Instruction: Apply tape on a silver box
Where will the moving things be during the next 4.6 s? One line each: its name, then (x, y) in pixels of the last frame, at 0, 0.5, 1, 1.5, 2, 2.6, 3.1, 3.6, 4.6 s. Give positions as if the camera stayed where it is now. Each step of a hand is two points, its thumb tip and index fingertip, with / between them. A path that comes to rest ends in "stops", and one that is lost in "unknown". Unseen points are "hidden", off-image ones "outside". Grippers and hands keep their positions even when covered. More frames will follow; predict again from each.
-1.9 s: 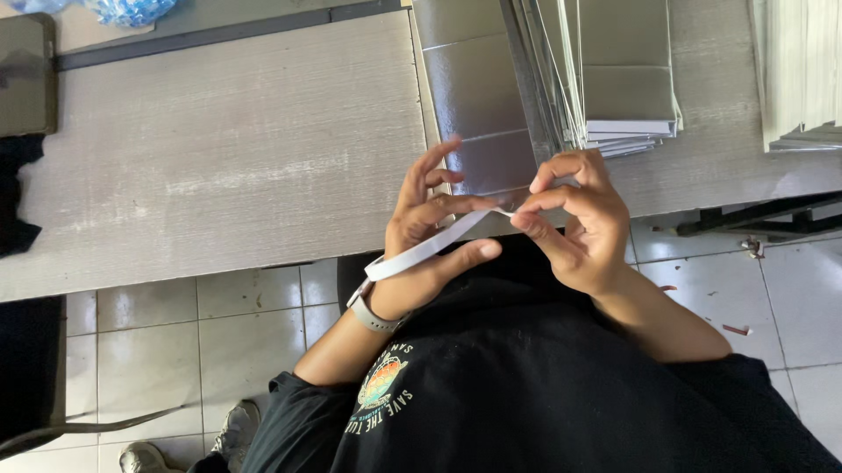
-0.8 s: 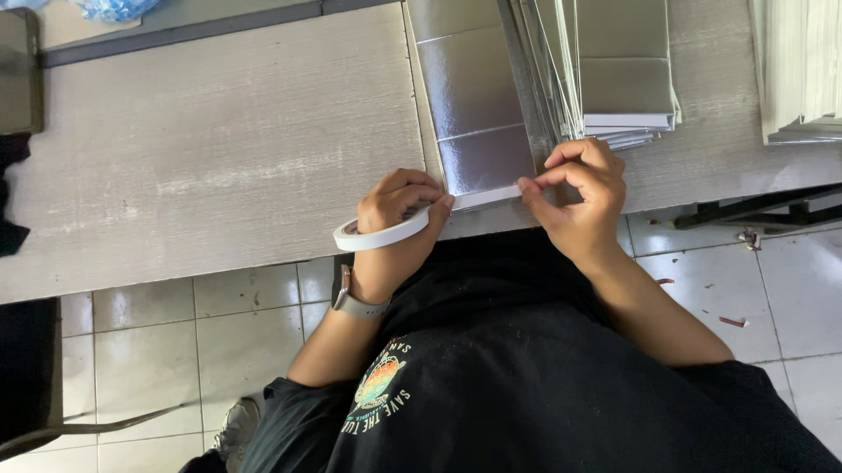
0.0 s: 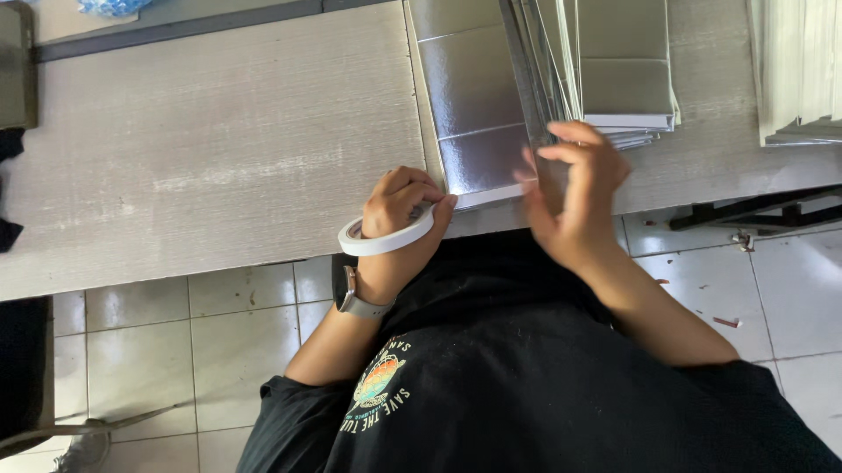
white tape roll: (387, 231) (383, 237) (386, 273) (347, 283) (386, 282) (401, 272) (416, 256) (374, 239) (372, 234)
flat silver box: (470, 84) (470, 84) (470, 84) (470, 84) (534, 47) (631, 45) stops
left hand: (451, 195)/(440, 202) (444, 201)/(435, 206) (446, 210)/(430, 225) (410, 214)/(402, 225) (462, 229)/(449, 238) (486, 230)/(474, 221) (498, 261)/(492, 201) (451, 205)/(443, 207) (445, 199)/(439, 207)
right hand: (524, 175)/(547, 164) (458, 194)/(430, 138) (455, 190)/(428, 134) (469, 196)/(477, 119) (606, 104)/(584, 113) (584, 167)/(563, 169) (517, 219)/(524, 222) (519, 179)/(538, 188) (514, 181)/(537, 194)

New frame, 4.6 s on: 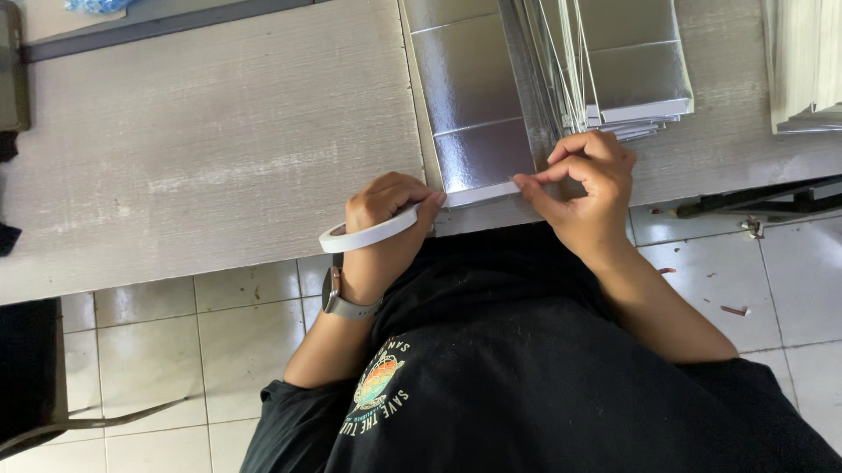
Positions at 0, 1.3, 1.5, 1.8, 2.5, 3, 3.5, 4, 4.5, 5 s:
white tape roll: (368, 231) (384, 269) (310, 289) (360, 281) (378, 276) (378, 267) (375, 268) (383, 264) stops
flat silver box: (464, 79) (464, 79) (464, 79) (464, 79) (623, 40) (643, 31) stops
flat silver box: hidden hidden hidden hidden (469, 81) (469, 81) (471, 82) (575, 38) (594, 34) (492, 77)
left hand: (443, 195)/(436, 202) (441, 198)/(432, 209) (363, 191)/(363, 203) (425, 211)/(421, 217) (449, 215)/(445, 218) (454, 213)/(441, 208) (447, 214)/(439, 208) (457, 214)/(447, 211) stops
right hand: (513, 174)/(537, 187) (454, 187)/(411, 144) (457, 182)/(417, 128) (461, 210)/(467, 137) (646, 81)/(647, 143) (643, 122)/(608, 107) (489, 208)/(493, 167) (588, 153)/(641, 84) (589, 158)/(647, 106) (484, 222)/(495, 173)

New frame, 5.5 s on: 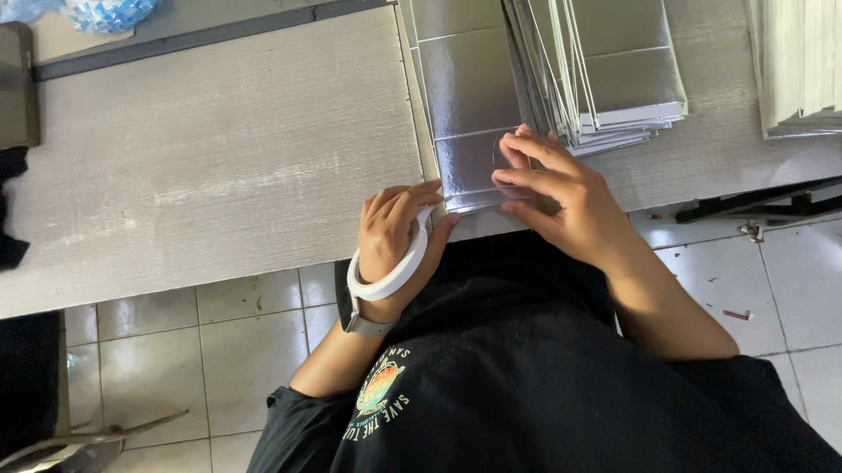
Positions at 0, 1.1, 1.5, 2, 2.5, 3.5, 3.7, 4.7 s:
white tape roll: (388, 263) (396, 256) (371, 246) (371, 242) (372, 241) (378, 253) (381, 267) (378, 282)
flat silver box: (471, 85) (464, 87) (464, 87) (464, 87) (464, 87) (464, 87) (464, 87) (654, 27)
left hand: (457, 214)/(439, 203) (477, 253)/(450, 175) (446, 205)/(439, 208) (442, 205)/(434, 207) (444, 204)/(437, 208) (442, 204)/(435, 208) (437, 208)/(433, 209) (452, 228)/(439, 221)
right hand: (500, 208)/(494, 180) (514, 196)/(525, 199) (519, 180)/(536, 192) (517, 180)/(532, 192) (515, 180)/(532, 192) (451, 192)/(407, 151) (448, 198)/(408, 153) (630, 76)/(623, 97)

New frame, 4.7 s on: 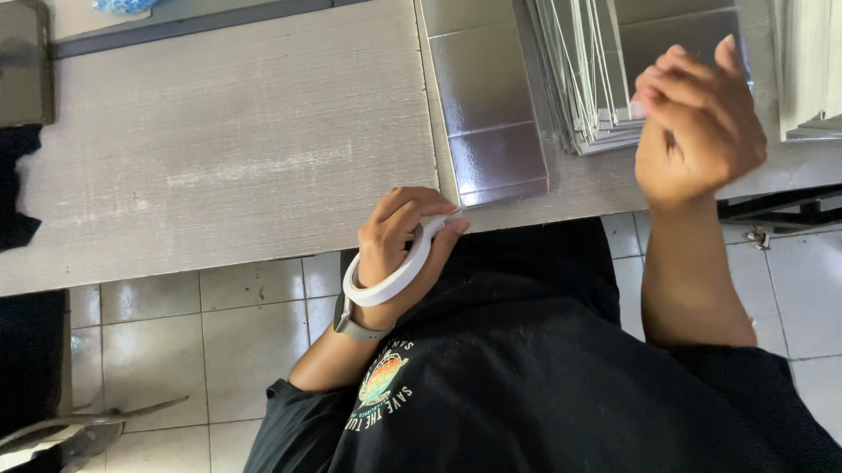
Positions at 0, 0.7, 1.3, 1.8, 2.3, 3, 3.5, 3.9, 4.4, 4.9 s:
white tape roll: (388, 271) (424, 247) (366, 238) (386, 279) (398, 295) (376, 298) (338, 315) (344, 302) (352, 284) (360, 274)
flat silver box: (678, 26) (662, 44) stops
left hand: (463, 220)/(451, 212) (525, 255)/(505, 171) (440, 195)/(437, 203) (469, 226)/(463, 234) (480, 244)/(473, 245) (470, 248)/(461, 247) (424, 264)/(419, 262) (424, 251)/(425, 252) (427, 238)/(430, 238) (437, 229)/(437, 229)
right hand: (650, 75)/(642, 96) (521, 194)/(532, 199) (539, 173)/(553, 187) (513, 193)/(523, 169) (514, 193)/(527, 170) (517, 203)/(505, 182) (508, 199)/(504, 181) (511, 190)/(523, 200) (541, 201)/(541, 221) (508, 259)/(511, 268)

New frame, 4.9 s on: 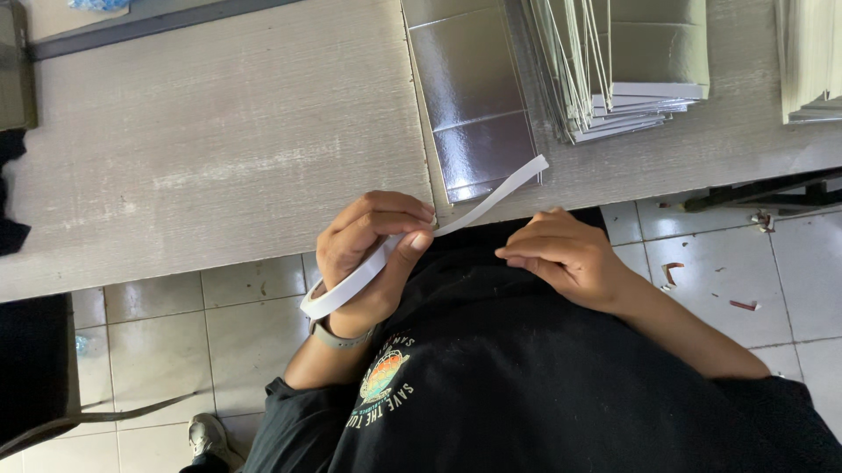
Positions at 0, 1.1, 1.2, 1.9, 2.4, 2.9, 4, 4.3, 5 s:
white tape roll: (349, 279) (366, 268) (368, 264) (389, 243) (384, 236) (383, 234) (384, 238) (383, 248) (355, 269)
left hand: (426, 229)/(426, 229) (450, 223)/(448, 224) (455, 216)/(450, 218) (463, 198)/(446, 198) (454, 191)/(440, 200) (453, 189)/(439, 197) (440, 194)/(439, 202) (437, 193)/(435, 203) (422, 198)/(421, 193)
right hand: (503, 254)/(506, 264) (549, 179)/(543, 158) (538, 170)/(540, 172) (532, 163)/(548, 174) (525, 168)/(541, 175) (523, 167)/(539, 174) (460, 179)/(447, 127) (456, 181)/(432, 131) (511, 173)/(489, 151)

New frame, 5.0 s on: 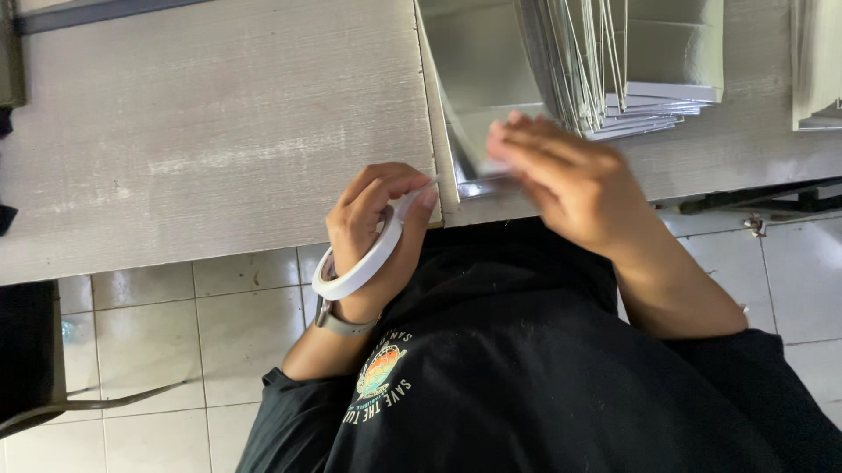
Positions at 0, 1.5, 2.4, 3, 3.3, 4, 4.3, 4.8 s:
white tape roll: (358, 260) (384, 232) (374, 226) (377, 227) (377, 231) (381, 255) (333, 286) (352, 269)
flat silver box: (482, 59) (668, 29) stops
left hand: (429, 190)/(428, 185) (475, 213)/(455, 169) (448, 184)/(437, 191) (449, 184)/(436, 191) (449, 184)/(438, 189) (442, 193)/(433, 207) (396, 203)/(391, 212) (419, 197)/(410, 214)
right hand: (519, 168)/(499, 144) (541, 159)/(555, 173) (536, 162)/(552, 175) (546, 161)/(591, 182) (474, 181)/(474, 129) (456, 173)/(426, 129) (462, 173)/(436, 119) (487, 208)/(473, 146)

